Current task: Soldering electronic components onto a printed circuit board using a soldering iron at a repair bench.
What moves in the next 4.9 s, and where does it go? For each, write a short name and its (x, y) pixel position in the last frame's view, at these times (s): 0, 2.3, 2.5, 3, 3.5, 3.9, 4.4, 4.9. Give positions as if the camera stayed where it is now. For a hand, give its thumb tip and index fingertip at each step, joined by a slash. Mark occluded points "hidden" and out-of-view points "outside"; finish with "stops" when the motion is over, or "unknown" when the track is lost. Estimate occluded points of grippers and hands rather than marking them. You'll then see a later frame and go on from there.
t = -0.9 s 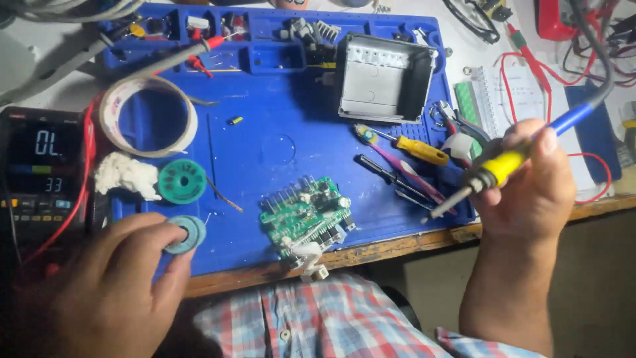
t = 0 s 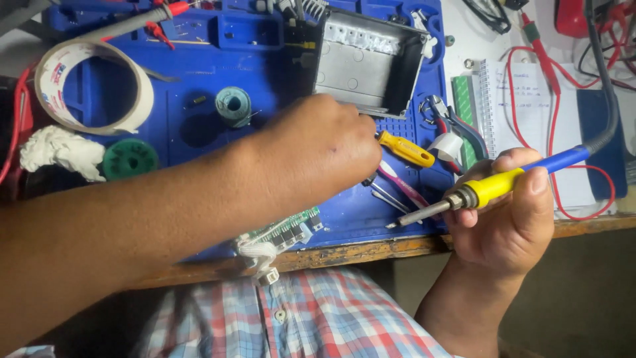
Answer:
yellow and blue soldering iron: (495, 186) (449, 214) (406, 210) (392, 205) (418, 197) (428, 206) (385, 211) (447, 197)
black flathead screwdriver: (378, 189) (220, 171) stops
crumpled white tissue: (63, 152) hidden (133, 199) (260, 250) (224, 231) (209, 230) (231, 262) (121, 233)
right hand: (541, 171)/(504, 163) (460, 186)/(434, 189) (464, 185)/(421, 190) (449, 191)/(411, 182) (480, 177)/(436, 178) (475, 182)/(432, 188) (446, 197)/(408, 192) (508, 180)/(457, 171)

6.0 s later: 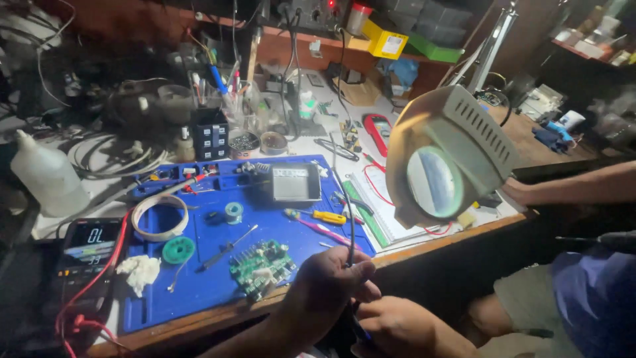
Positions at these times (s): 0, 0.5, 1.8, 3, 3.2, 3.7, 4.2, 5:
yellow and blue soldering iron: (360, 330) hidden outside (407, 302) (387, 286) (328, 248) (348, 263) (363, 266)
green circuit board: (261, 266) (261, 266) (261, 266) (261, 266) (261, 266) (263, 275) (267, 286) (266, 281)
left hand: (371, 265)/(365, 257) (440, 297)/(452, 299) (418, 273)/(449, 290) (270, 339)/(279, 318) (236, 339)/(247, 324) (245, 292)/(230, 273) (247, 276)/(239, 270) (255, 281)/(244, 266)
right hand: (357, 339)/(361, 336) (428, 349)/(414, 327) outside (432, 296)/(417, 287) (411, 278)/(398, 272) (342, 245)/(345, 241) (353, 270)/(353, 251) (365, 272)/(360, 262)

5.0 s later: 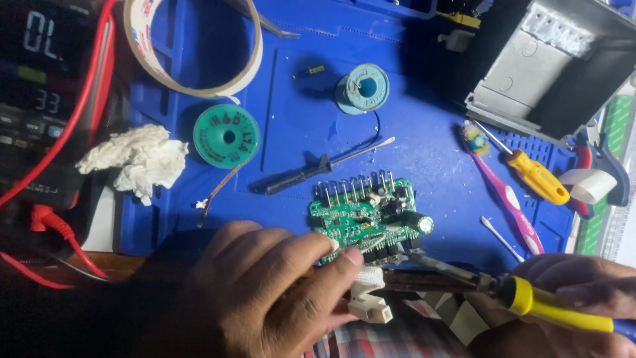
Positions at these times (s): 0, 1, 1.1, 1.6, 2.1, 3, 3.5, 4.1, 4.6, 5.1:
yellow and blue soldering iron: (547, 306) (523, 293) (509, 290) (491, 293) (485, 296) (482, 302) stops
left hand: (363, 302)/(355, 257) (354, 278)/(377, 277) (354, 276)/(378, 275) (376, 298)/(376, 274) (360, 276)/(371, 271) (367, 302)/(370, 275) (360, 277)/(371, 274) stops
right hand: (544, 318)/(546, 295) (553, 323)/(551, 298) (530, 319)/(534, 299) (506, 317)/(506, 298) (468, 329)/(507, 306) (446, 317)/(494, 321) (451, 318)/(493, 320) (454, 329)/(490, 319) (471, 337)/(491, 318) (477, 338)/(497, 319)

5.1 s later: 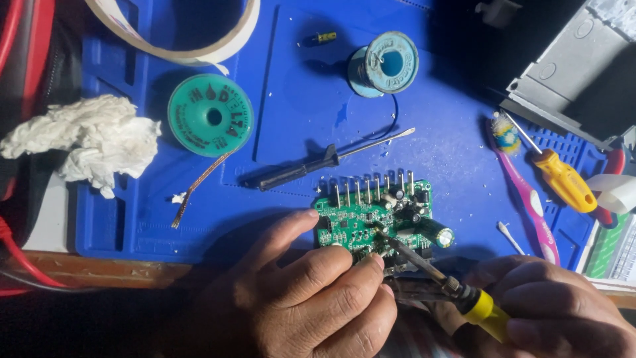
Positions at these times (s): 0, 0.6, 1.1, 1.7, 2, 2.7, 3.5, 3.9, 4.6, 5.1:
yellow and blue soldering iron: (493, 317) (494, 317) (504, 308) stops
left hand: (367, 294)/(381, 291) (369, 293)/(381, 291) (383, 328)/(381, 288) (379, 330)/(381, 289) (371, 307)/(380, 288) (379, 320)/(380, 288) (369, 304)/(379, 286) (373, 315)/(380, 287) (379, 330)/(380, 290) (380, 334)/(380, 288)
right hand: (484, 352)/(509, 335) (495, 346)/(509, 341) (490, 282)/(509, 289) (493, 286)/(510, 311) (497, 311)/(514, 323) (531, 332)/(516, 327) (525, 331)/(520, 328) (524, 349)/(529, 331) (518, 332)/(518, 336) (524, 329)/(525, 333)

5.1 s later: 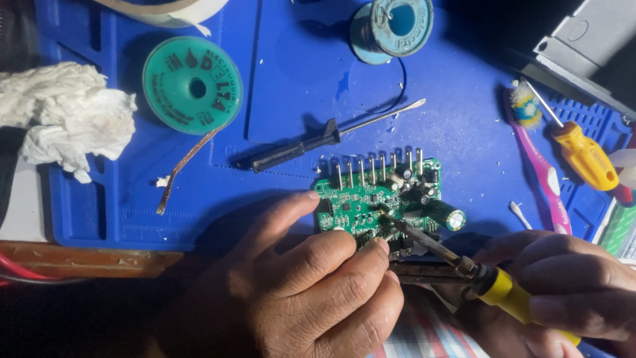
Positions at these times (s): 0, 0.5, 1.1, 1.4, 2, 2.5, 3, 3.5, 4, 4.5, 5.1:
left hand: (388, 329)/(386, 279) (386, 322)/(385, 276) (390, 331)/(387, 278) (386, 321)/(387, 278) (387, 323)/(387, 278) (389, 322)/(387, 280) (387, 314)/(388, 280) (388, 322)/(388, 282) (375, 293)/(387, 280) (388, 323)/(387, 280) (386, 317)/(389, 283)
right hand: (536, 316)/(535, 318) (546, 322)/(536, 318) (532, 304)/(531, 316) (536, 317)/(534, 315) (527, 331)/(539, 318) (527, 322)/(532, 319) (528, 319)/(524, 318) (524, 322)/(536, 323) (531, 339)/(544, 313) (534, 334)/(542, 314) (535, 339)/(543, 318)

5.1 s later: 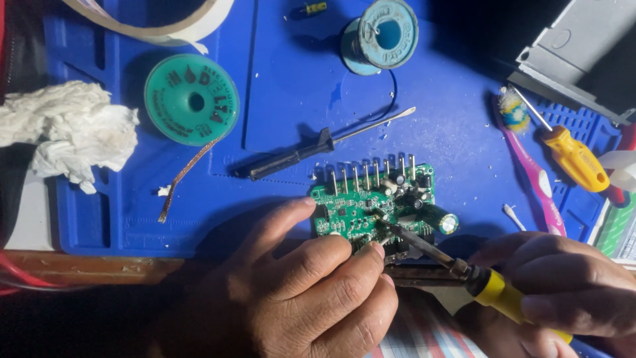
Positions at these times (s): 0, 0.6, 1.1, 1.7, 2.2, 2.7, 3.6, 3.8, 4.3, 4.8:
yellow and blue soldering iron: (507, 297) (504, 300) (502, 300) (501, 300) (506, 298) (507, 295) (514, 288) stops
left hand: (377, 317)/(380, 284) (372, 308)/(381, 282) (365, 290)/(380, 282) (362, 284)/(379, 280) (366, 289)/(380, 282) (372, 290)/(381, 284) (363, 282)/(381, 279) stops
right hand: (527, 338)/(534, 317) (520, 336)/(520, 314) (519, 337)/(528, 316) (522, 341)/(527, 323) (525, 339)/(528, 312) (529, 330)/(522, 316) (552, 323)/(530, 308) (553, 321)/(534, 308) (553, 318)/(541, 304) (536, 317)/(518, 314)

